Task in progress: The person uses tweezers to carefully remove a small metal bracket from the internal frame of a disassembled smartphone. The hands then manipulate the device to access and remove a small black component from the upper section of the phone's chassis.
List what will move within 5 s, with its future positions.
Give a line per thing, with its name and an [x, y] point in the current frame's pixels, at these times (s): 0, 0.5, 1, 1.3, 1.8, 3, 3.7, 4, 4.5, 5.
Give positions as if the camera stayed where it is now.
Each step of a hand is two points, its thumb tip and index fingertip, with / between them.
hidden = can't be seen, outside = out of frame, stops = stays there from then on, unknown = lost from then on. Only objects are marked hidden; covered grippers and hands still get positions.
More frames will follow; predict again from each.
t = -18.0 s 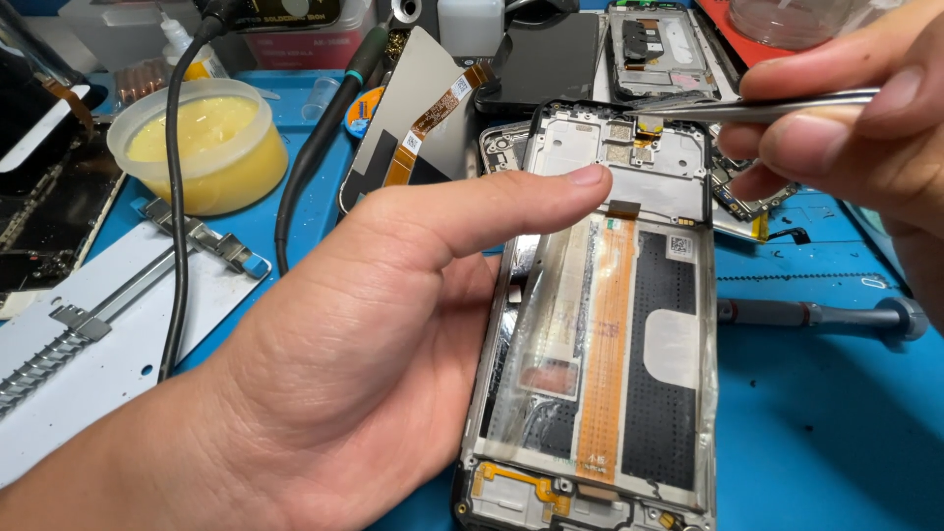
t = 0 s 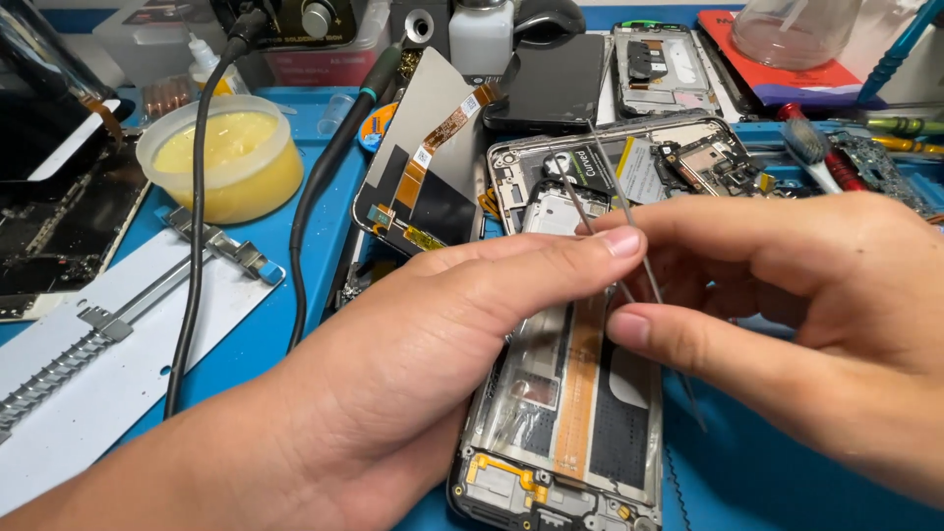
disassembled smartphone frame: [575, 354] [587, 326] [581, 303] [596, 308] [580, 304] [583, 350] [620, 286] [634, 288] stops
metal tweezers: hidden [839, 70] [837, 67] [796, 119] [801, 184] [898, 57] [838, 77] [835, 112] [833, 121] [837, 104]
left hand: [632, 238]/[660, 275] [602, 288]/[625, 175] [593, 285]/[536, 98] [601, 301]/[577, 179] [599, 268]/[641, 224] [620, 292]/[665, 286] [611, 278]/[674, 185] [626, 270]/[675, 196] [651, 260]/[678, 210] [650, 250]/[667, 220]

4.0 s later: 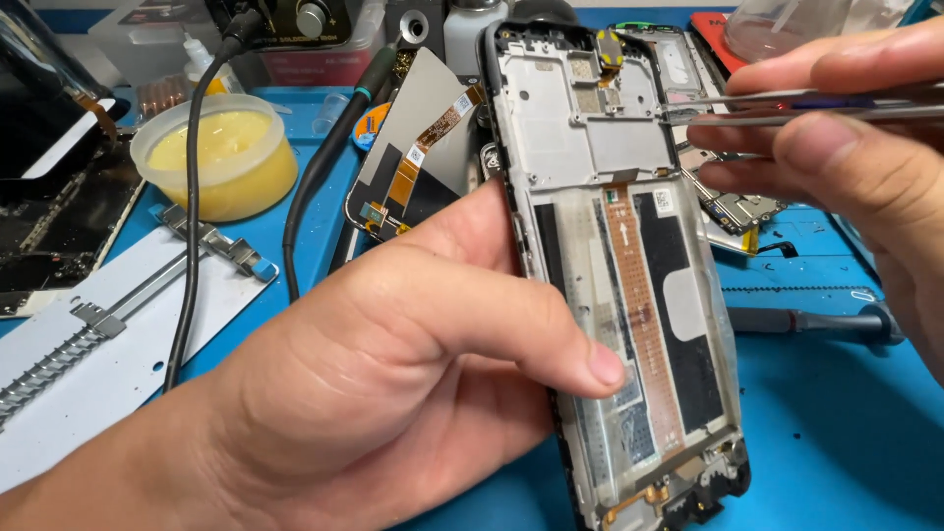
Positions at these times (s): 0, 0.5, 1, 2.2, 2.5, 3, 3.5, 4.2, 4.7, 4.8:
disassembled smartphone frame: [617, 277] [618, 280] [617, 277] [603, 355] [595, 347] [594, 338] [587, 318] [676, 210] [694, 241] [694, 239]
metal tweezers: [819, 109] [817, 118] [820, 101] [803, 134] [819, 188] [812, 220] [895, 221] [882, 259] [879, 249] [876, 250]
left hand: [607, 258]/[658, 188] [631, 249]/[662, 202] [632, 239]/[651, 212] [680, 235]/[680, 243] [680, 224]/[676, 239] [651, 242]/[653, 266] [580, 156]/[593, 243] [512, 173]/[495, 115] [501, 109]/[526, 199] [473, 85]/[524, 176]
right hand: [800, 125]/[767, 65] [808, 123]/[762, 66] [824, 110]/[766, 67] [891, 117]/[845, 62] [853, 196]/[820, 117] [855, 197]/[812, 138] [897, 111]/[888, 119] [753, 161]/[846, 157] [765, 168]/[799, 169] [766, 161]/[812, 155]

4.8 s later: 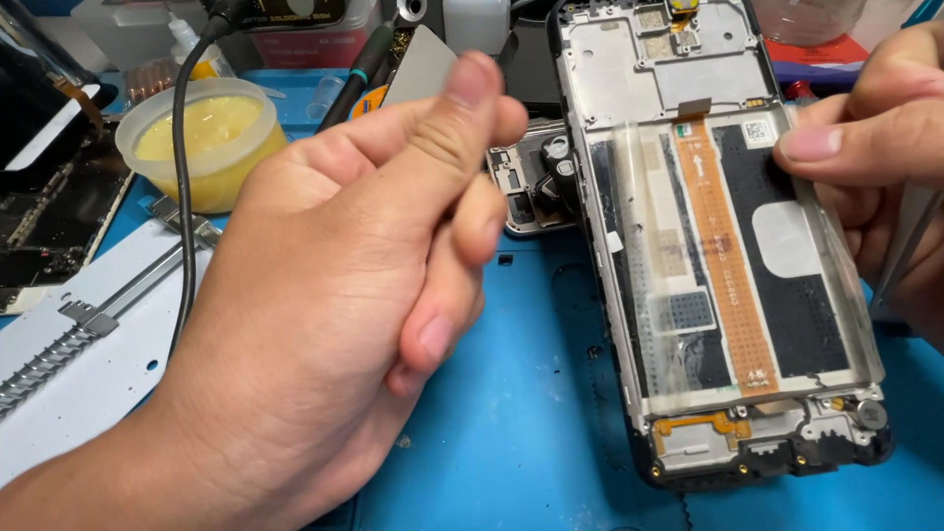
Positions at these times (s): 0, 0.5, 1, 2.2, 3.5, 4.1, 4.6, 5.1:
disassembled smartphone frame: [708, 226] [707, 229] [718, 212] [694, 231] [641, 215] [676, 317] [639, 276] [658, 279]
metal tweezers: [906, 236] [904, 236] [913, 228] [889, 238] [878, 131] [830, 131] [818, 114] hidden
left hand: [472, 61]/[530, 163] [448, 24]/[447, 188] [499, 141]/[513, 133] [583, 186]/[642, 242] [586, 209]/[647, 214] [638, 235]/[658, 255] [538, 237]/[632, 281] [446, 346]/[508, 358]
right hand: [787, 142]/[838, 134] [787, 143]/[828, 136] [795, 125]/[818, 124] [779, 147]/[858, 127] [807, 130]/[828, 64] [840, 93]/[783, 86] [816, 114]/[785, 68] unknown

